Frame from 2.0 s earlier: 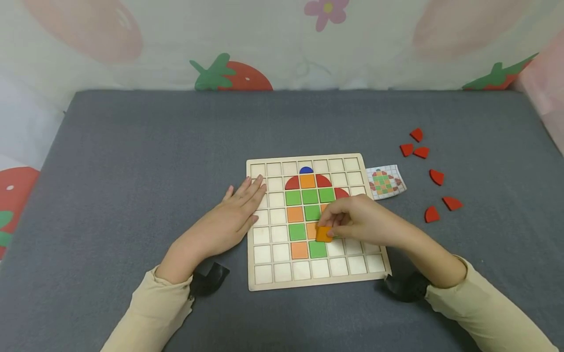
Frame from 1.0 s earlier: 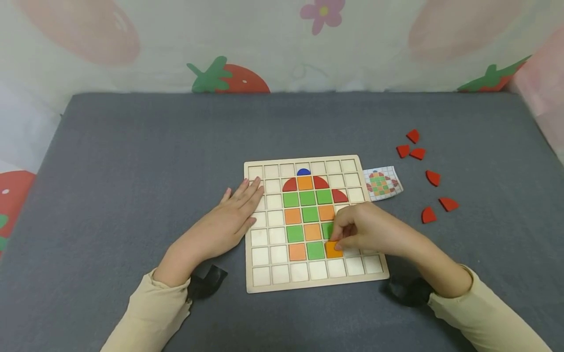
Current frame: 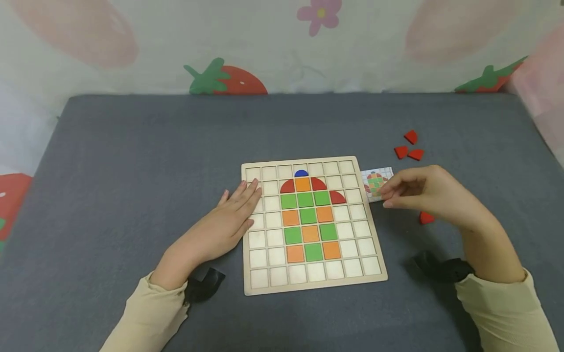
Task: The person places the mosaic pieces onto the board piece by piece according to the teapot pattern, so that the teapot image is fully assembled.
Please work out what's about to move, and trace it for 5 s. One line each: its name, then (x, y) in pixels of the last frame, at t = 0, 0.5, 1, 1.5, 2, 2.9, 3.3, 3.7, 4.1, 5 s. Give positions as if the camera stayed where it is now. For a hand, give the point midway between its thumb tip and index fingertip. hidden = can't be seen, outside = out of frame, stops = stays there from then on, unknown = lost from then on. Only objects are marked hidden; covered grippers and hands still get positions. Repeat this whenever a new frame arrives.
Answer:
red quarter-circle tile: (430, 179) (430, 179) (430, 179) (431, 177) (431, 178) (440, 171) (448, 167) (435, 167) (405, 177) (367, 210)
right hand: (372, 199) (406, 177) (422, 177) (416, 179) (414, 180) (429, 174) (435, 168) (424, 166) (397, 176) (359, 204)

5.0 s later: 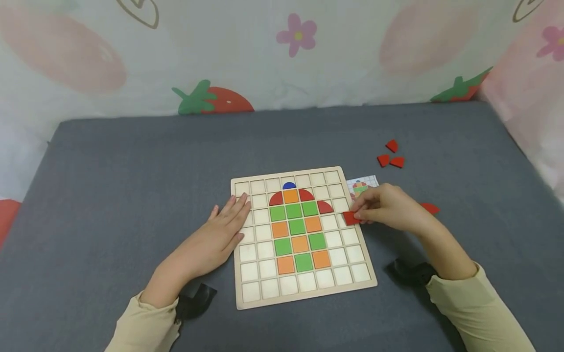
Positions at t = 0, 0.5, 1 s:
right hand: (346, 213) (338, 221) (337, 220)

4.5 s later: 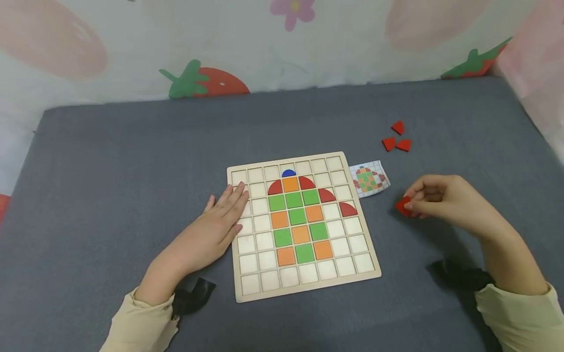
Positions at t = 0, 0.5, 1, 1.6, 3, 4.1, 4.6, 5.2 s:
red quarter-circle tile: (404, 206) (381, 215) (364, 222) (359, 224) (351, 225) stops
red quarter-circle tile: (418, 209) (418, 209) (418, 209) (418, 209) (418, 209) (418, 209) (409, 211) (402, 218)
right hand: (393, 201) (374, 210) (358, 215) (353, 218) (361, 210) (410, 200) (399, 209) (395, 216)

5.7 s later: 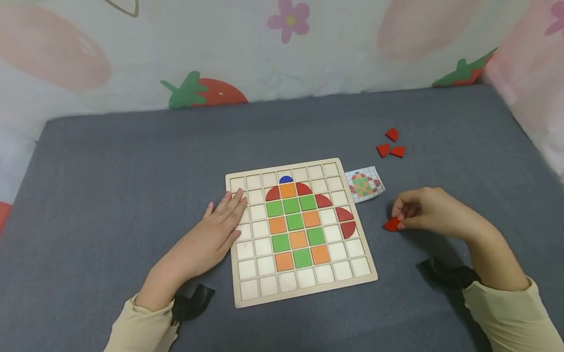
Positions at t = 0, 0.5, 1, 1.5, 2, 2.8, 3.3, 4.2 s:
red quarter-circle tile: (391, 225) (380, 232) (343, 248) (336, 249) stops
right hand: (385, 221) (373, 226) (339, 240) (328, 242) (328, 242) (332, 239) (372, 189) unknown

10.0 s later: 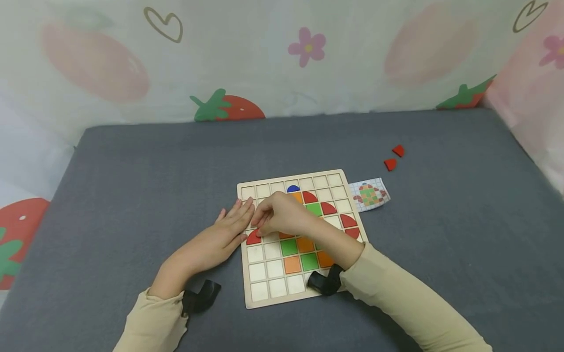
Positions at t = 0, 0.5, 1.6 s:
right hand: (255, 228) (275, 212) unknown

